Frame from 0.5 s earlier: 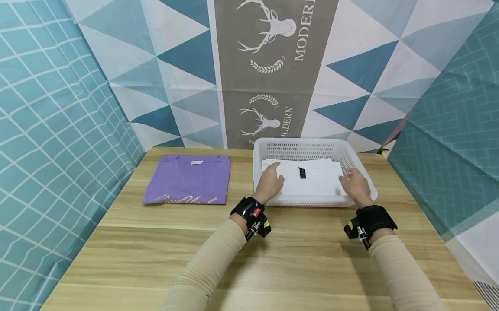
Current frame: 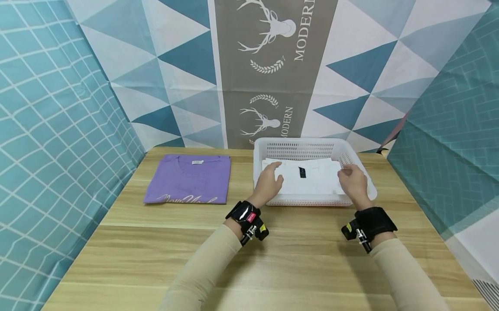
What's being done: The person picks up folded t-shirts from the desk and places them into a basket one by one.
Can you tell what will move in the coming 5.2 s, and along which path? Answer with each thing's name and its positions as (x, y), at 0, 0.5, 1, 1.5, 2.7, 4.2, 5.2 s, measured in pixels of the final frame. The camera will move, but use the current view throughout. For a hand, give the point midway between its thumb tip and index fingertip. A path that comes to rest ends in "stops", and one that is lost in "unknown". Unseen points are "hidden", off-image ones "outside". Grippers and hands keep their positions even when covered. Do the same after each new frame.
purple folded t-shirt: (189, 180) (189, 180) (189, 180) (189, 180) (192, 186) (203, 223) (218, 246)
left hand: (277, 168) (251, 174) (209, 195) (176, 206) (146, 210) (147, 231) (162, 242)
right hand: (340, 168) (305, 173) (241, 203) (223, 210) (221, 210) (239, 241) (260, 249)

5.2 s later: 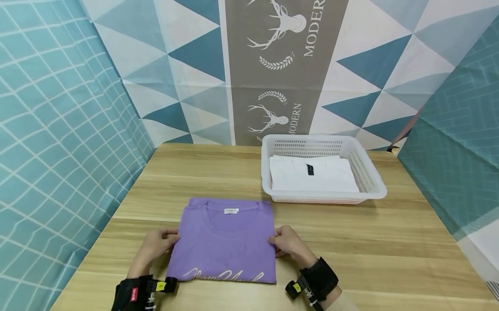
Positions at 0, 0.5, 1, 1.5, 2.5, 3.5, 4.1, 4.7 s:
purple folded t-shirt: (226, 241) (247, 247) (272, 253) (273, 253) (273, 253) (273, 251) (276, 238) (281, 222)
left hand: (172, 237) (193, 244) (219, 249) (221, 229) (232, 222) (230, 219) (228, 214) (229, 206)
right hand: (268, 245) (291, 254) (317, 260) (311, 240) (302, 226) (308, 222) (318, 219) (325, 212)

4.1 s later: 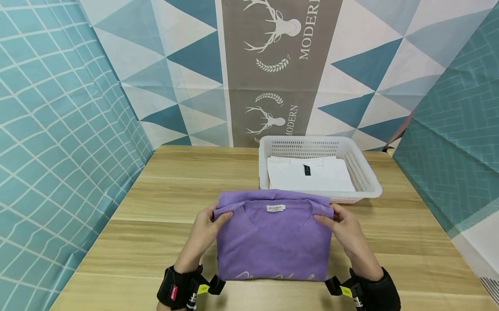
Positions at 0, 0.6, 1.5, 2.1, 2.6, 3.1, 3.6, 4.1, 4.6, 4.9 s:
purple folded t-shirt: (274, 237) (278, 220) (291, 198) (303, 179) (317, 162) (326, 152) (328, 151) (326, 160) (325, 164) (323, 165)
left hand: (226, 213) (227, 205) (236, 179) (246, 159) (257, 140) (270, 128) (277, 129) (280, 142) (283, 147) (282, 148)
right hand: (314, 217) (321, 210) (340, 187) (355, 164) (372, 145) (381, 135) (378, 133) (371, 145) (365, 149) (363, 155)

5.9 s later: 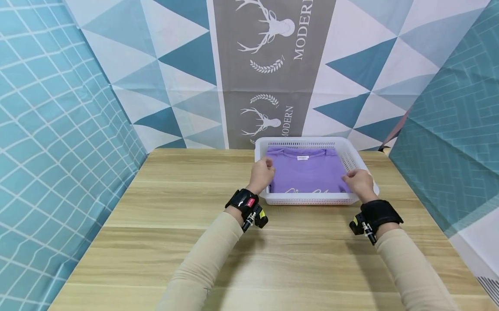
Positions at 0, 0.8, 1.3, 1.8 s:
left hand: (269, 165) (273, 185) (272, 178) unknown
right hand: (344, 178) (348, 190) (354, 181) unknown

